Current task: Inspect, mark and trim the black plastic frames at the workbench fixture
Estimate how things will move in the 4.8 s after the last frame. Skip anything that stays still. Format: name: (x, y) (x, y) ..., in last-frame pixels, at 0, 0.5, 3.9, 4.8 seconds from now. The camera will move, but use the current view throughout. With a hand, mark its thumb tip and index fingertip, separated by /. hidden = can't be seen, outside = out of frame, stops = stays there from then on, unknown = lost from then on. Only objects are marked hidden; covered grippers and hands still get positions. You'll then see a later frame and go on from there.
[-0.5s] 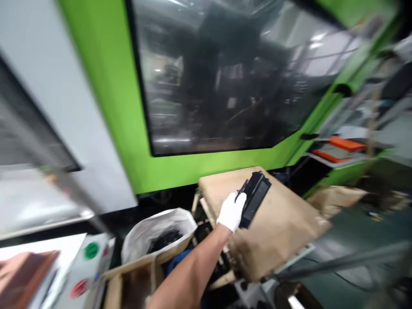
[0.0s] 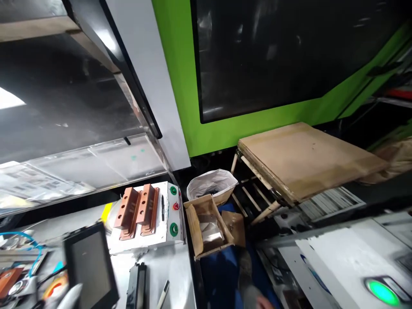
black plastic frame: (136, 288) (136, 288) (165, 273) (160, 271)
black plastic frame: (217, 177) (123, 217) (148, 209) (148, 209)
white-handled trimming knife: (164, 294) (164, 294) (215, 292) (188, 265)

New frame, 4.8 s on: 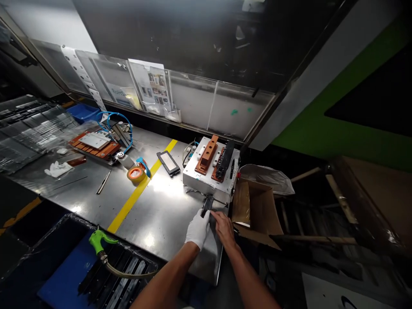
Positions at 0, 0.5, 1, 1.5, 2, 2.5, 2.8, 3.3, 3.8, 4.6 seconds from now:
black plastic frame: (225, 160) (225, 160) (225, 160) (225, 160) (225, 160) (225, 160) (225, 160) (227, 151) (227, 151) (224, 155)
white-handled trimming knife: (222, 221) (223, 219) (223, 221) (222, 228) (217, 241) (219, 239) (225, 235) hidden hidden hidden
right hand: (219, 220)/(210, 212) (220, 219)/(210, 210) (217, 217)/(209, 209) (219, 226)/(211, 216) (212, 238)/(204, 228) (213, 235)/(204, 225) (221, 229)/(214, 218) (242, 158)/(234, 152) (240, 152)/(231, 148) (246, 155)/(237, 150)

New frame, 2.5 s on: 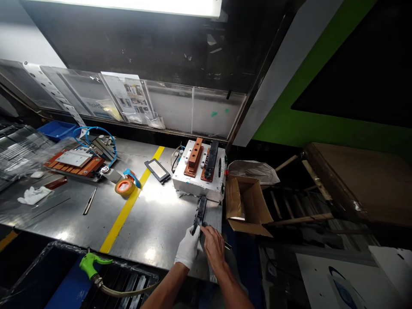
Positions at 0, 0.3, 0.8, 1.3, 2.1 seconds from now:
black plastic frame: (200, 217) (201, 217) (205, 205) (205, 205) hidden
black plastic frame: (211, 160) (211, 160) (212, 151) (212, 151) (210, 156)
right hand: (209, 234)/(199, 226) (216, 227)/(208, 218) (225, 156)/(218, 152) (224, 151)/(215, 148) (229, 153)/(220, 149)

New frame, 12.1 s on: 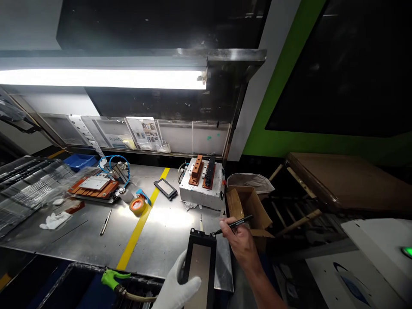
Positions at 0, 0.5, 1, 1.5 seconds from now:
black plastic frame: (200, 271) (208, 273) (183, 259) (185, 251)
black marker pen: (234, 225) (226, 221) (246, 236) (247, 240)
left hand: (198, 274)/(193, 249) (208, 281)/(202, 251) (179, 243)/(189, 249) (179, 241)/(186, 242)
right hand: (223, 222)/(223, 227) (212, 221)/(214, 228) (235, 229)/(232, 230) (237, 235)/(236, 239)

